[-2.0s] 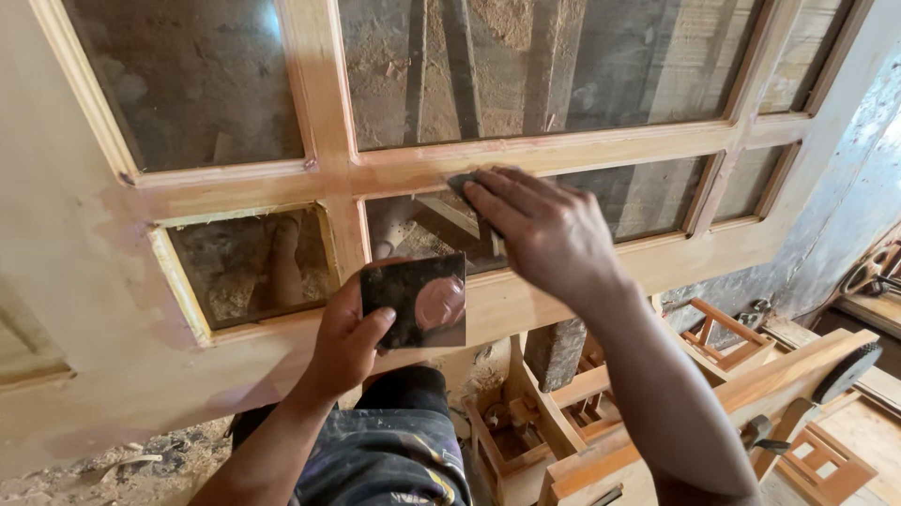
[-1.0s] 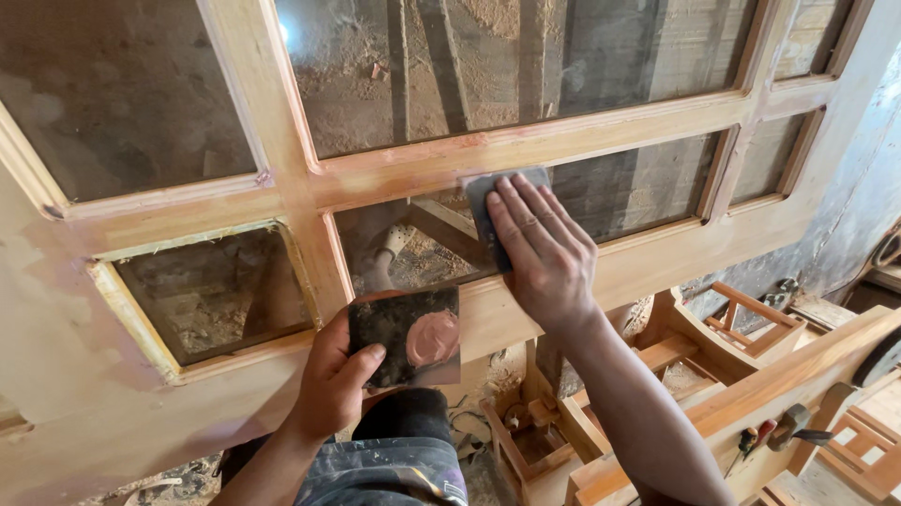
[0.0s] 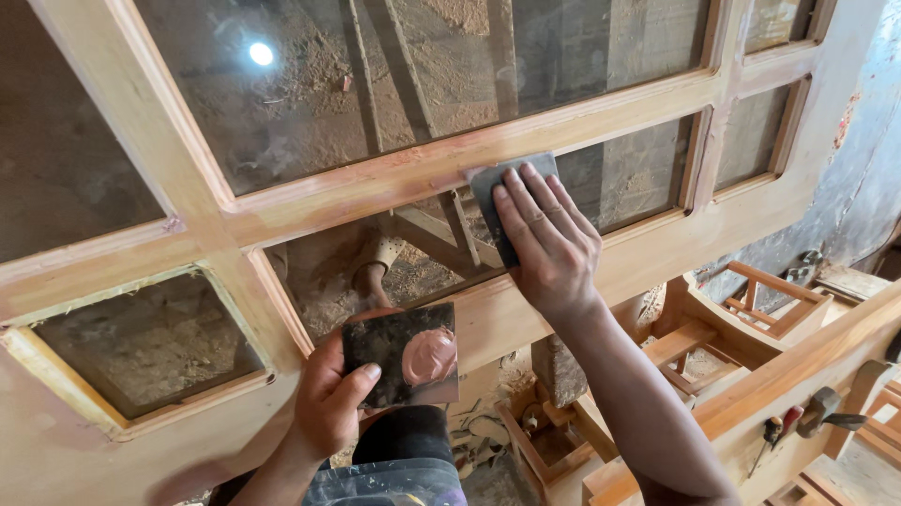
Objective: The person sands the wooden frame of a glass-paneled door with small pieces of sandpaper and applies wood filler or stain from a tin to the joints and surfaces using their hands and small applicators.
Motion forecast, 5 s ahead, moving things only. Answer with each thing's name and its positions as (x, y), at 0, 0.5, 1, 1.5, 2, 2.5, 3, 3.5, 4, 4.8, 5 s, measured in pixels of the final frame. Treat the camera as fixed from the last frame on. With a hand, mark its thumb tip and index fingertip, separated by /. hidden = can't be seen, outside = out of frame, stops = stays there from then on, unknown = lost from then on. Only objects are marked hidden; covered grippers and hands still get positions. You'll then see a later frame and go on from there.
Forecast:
square metal plate with pink filler: (401, 357) (429, 350) (444, 345) (445, 358) (316, 401) (339, 399) (365, 397) (349, 408) (330, 407) stops
dark flat metal scraper: (511, 201) (540, 187) (573, 180) (590, 148) (366, 198) (430, 241) (440, 229) (437, 196) (402, 260) (427, 243) (502, 186)
left hand: (373, 368)/(394, 320) (402, 358)/(421, 315) (417, 354)/(435, 311) (416, 370)/(435, 323) (286, 421)/(301, 364) (307, 416)/(330, 365) (332, 411)/(352, 362) (316, 425)/(341, 374) (300, 423)/(318, 371) stops
right hand: (501, 213)/(498, 185) (525, 204)/(526, 173) (563, 193)/(560, 163) (605, 186)/(599, 128) (380, 237)/(376, 163) (430, 255)/(414, 233) (429, 252)/(426, 220) (432, 243)/(456, 181) (393, 275)/(379, 242) (421, 255)/(411, 227) (506, 218)/(495, 171)

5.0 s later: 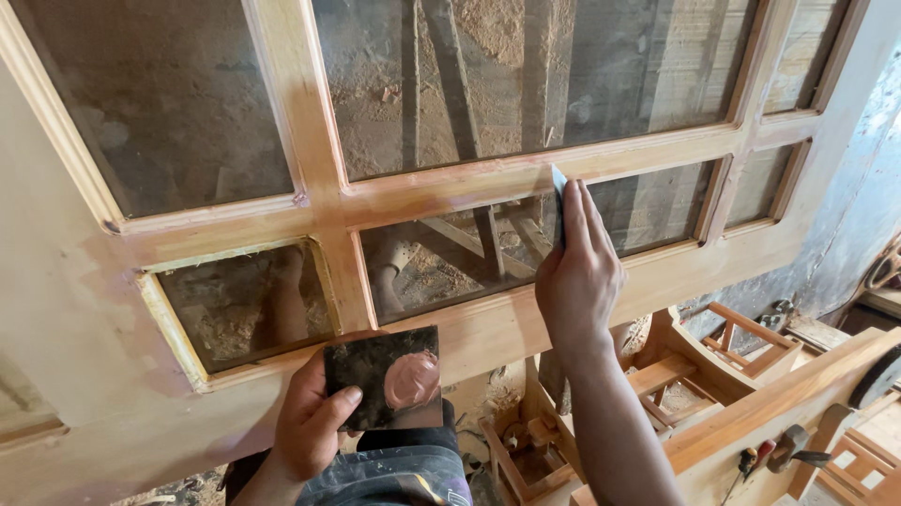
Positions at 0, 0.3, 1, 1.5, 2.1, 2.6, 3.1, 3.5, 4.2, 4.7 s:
square metal plate with pink filler: (383, 378) (362, 387) (374, 374) (368, 381) (332, 390) (339, 386) (336, 387) (275, 379) (286, 300) (216, 331)
dark flat metal scraper: (560, 201) (420, 230) (496, 230) (483, 206) (448, 223) (439, 221) (463, 195) (373, 262) (311, 368) (367, 371)
left hand: (355, 391)/(374, 348) (331, 399)/(356, 345) (347, 393)/(365, 336) (336, 399)/(358, 341) (298, 408)/(319, 345) (305, 406)/(328, 342) (304, 406)/(323, 346) (247, 404)/(262, 341) (248, 322)/(264, 258) (179, 360)/(187, 288)
right hand: (559, 228)/(557, 188) (443, 252)/(429, 212) (483, 246)/(477, 218) (479, 244)/(501, 191) (458, 239)/(431, 207) (442, 245)/(417, 211) (470, 221)/(470, 184) (405, 282)/(370, 240) (366, 381)/(295, 357) (393, 389)/(365, 355)

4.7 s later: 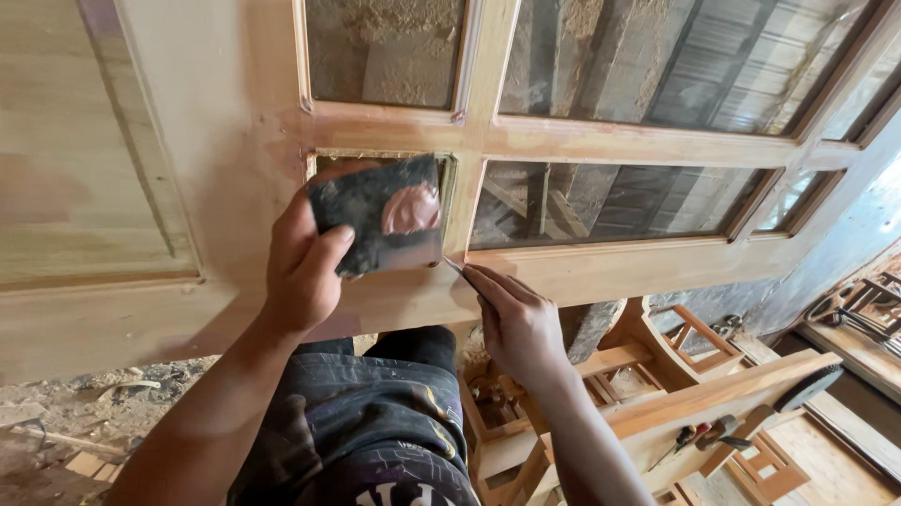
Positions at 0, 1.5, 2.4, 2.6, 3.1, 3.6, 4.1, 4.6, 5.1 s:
square metal plate with pink filler: (377, 215) (431, 304) (392, 299) (392, 296) (401, 291) (404, 300) (346, 376) (208, 422) (134, 428)
dark flat metal scraper: (469, 281) (508, 346) (505, 170) (490, 165) (519, 143) (474, 154) (402, 284) (253, 312) (264, 327)
left hand: (344, 233)/(361, 172) (403, 310)/(422, 268) (360, 308)/(380, 261) (361, 303)/(385, 260) (369, 300)/(393, 253) (372, 308)/(393, 259) (318, 386)/(333, 337) (171, 431)/(198, 384) (94, 436)/(131, 383)
right hand: (487, 300)/(471, 267) (522, 356)/(504, 328) (535, 190)/(509, 157) (517, 180)/(491, 150) (537, 161)/(510, 128) (505, 184)/(474, 149) (419, 294)/(397, 266) (265, 319)/(229, 294) (292, 333)/(259, 307)

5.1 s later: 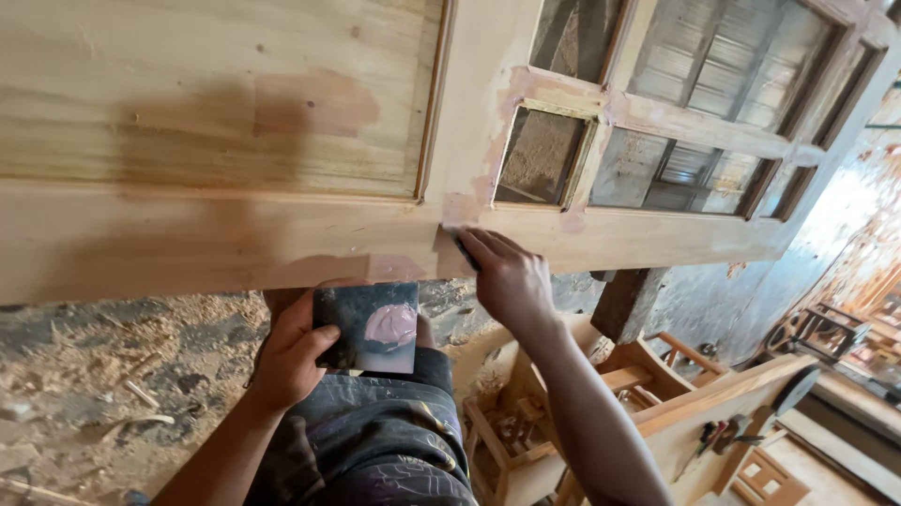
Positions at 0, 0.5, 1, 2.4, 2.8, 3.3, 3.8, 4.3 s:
square metal plate with pink filler: (366, 327) (373, 304) (551, 336) (548, 345) (447, 297) (172, 74) (157, 103) (163, 103)
dark flat metal scraper: (463, 246) (446, 254) (630, 485) (601, 413) (570, 406) (382, 127) outside outside
left hand: (336, 333)/(364, 288) (335, 308)/(356, 275) (513, 334)/(542, 302) (521, 346)/(556, 301) (420, 292)/(438, 248) (113, 74)/(131, 10) (106, 108)/(128, 62) (113, 106)/(134, 60)
right hand: (486, 251)/(463, 228) (465, 267)/(448, 241) (611, 491)/(652, 466) (615, 420)/(611, 405) (609, 398)/(572, 409) (420, 136)/(355, 132) outside outside

